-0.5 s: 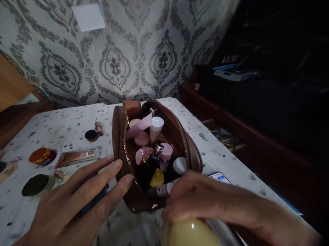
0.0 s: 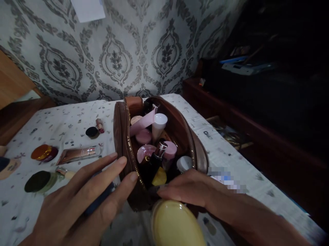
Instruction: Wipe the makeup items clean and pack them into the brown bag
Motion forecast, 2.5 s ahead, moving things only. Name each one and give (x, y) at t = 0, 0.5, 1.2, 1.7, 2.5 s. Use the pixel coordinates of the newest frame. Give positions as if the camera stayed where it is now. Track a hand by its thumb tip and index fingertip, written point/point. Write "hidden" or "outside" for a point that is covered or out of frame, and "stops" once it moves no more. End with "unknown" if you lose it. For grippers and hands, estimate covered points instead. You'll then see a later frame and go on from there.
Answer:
blue cloth: (99, 200) (97, 238) outside (62, 243) outside
small pale yellow jar: hidden hidden outside (89, 219) (80, 242)
left hand: (102, 204)/(129, 180) outside (64, 235)/(77, 210) (70, 223)/(85, 201) (67, 239)/(87, 208)

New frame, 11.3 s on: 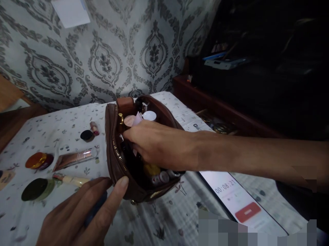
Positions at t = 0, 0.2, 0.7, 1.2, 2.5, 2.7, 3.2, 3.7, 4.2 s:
black bottle with silver pump: (129, 148) (127, 151) (122, 151) (122, 148) (118, 141) (118, 140) (120, 136) (137, 158) (129, 154)
left hand: (92, 204)/(122, 183) (98, 204)/(123, 183) (94, 205)/(122, 184) (95, 207)/(121, 184) (103, 204)/(123, 182) (100, 204)/(122, 182) (100, 205)/(121, 182) (96, 204)/(122, 184) (99, 202)/(122, 181)
right hand: (138, 150)/(130, 155) (146, 162)/(142, 166) (145, 171)/(140, 177) (140, 174)/(143, 185) unknown

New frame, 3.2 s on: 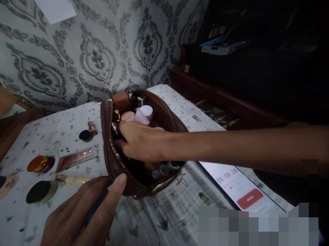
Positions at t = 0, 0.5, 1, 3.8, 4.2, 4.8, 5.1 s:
blue cloth: (97, 206) (96, 207) (96, 207) outside (57, 227) (77, 200) (63, 213)
beige concealer tube with silver cap: (73, 180) (73, 180) (73, 180) (73, 180) (78, 185) (92, 180) (83, 184)
black bottle with silver pump: (117, 133) (134, 155) (126, 151) hidden hidden hidden hidden
left hand: (100, 204)/(119, 180) (97, 203)/(119, 182) (100, 201)/(119, 179) (72, 226)/(80, 201) (62, 211)/(73, 191) (85, 194)/(89, 182) (74, 201)/(79, 198)
right hand: (119, 146)/(119, 145) (138, 164)/(138, 165) (129, 163)/(122, 158) unknown

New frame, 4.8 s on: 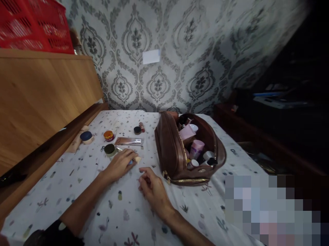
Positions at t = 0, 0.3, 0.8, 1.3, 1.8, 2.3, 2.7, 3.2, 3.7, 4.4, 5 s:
blue cloth: (131, 163) (129, 162) (132, 176) (123, 166) (116, 160) (129, 170) (128, 170) (127, 169) (128, 170) (128, 176) (134, 181)
beige concealer tube with silver cap: (135, 159) (133, 157) (136, 167) (131, 171) (132, 165) (139, 176) (136, 176) (136, 175) (137, 177) (142, 183) (142, 176)
left hand: (137, 161)/(139, 157) (138, 159)/(136, 160) (138, 157)/(137, 158) (128, 146)/(124, 144) (115, 143)/(117, 143) (137, 166)/(136, 167) (135, 163)/(132, 168) (133, 162)/(131, 167) (134, 164)/(132, 169) (137, 165)/(137, 172) (136, 158)/(139, 162)
right hand: (140, 177)/(137, 171) (145, 175)/(145, 163) (136, 181)/(138, 185) (134, 185)/(135, 191) (137, 173)/(138, 181) (134, 179)/(134, 180) (137, 179)/(137, 182) (138, 179)/(135, 177) (136, 181)/(136, 176) (132, 184)/(132, 178) (141, 178)/(141, 181)

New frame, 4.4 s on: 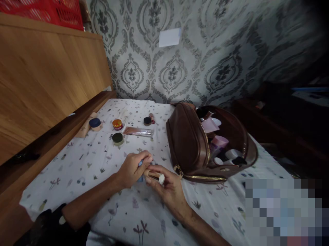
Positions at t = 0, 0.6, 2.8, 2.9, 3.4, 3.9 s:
blue cloth: (141, 167) (147, 173) (212, 157) (211, 146) (193, 138) (192, 139)
beige concealer tube with silver cap: (153, 175) (159, 169) outside outside (280, 125) (277, 103)
left hand: (151, 157)/(149, 164) (151, 149)/(152, 154) (219, 144)/(219, 145) (222, 139)/(221, 137) (201, 142)/(201, 136) (198, 141)/(201, 135)
right hand: (145, 176)/(145, 170) (156, 171)/(156, 174) outside outside (284, 127)/(285, 116) (317, 76)/(328, 90)

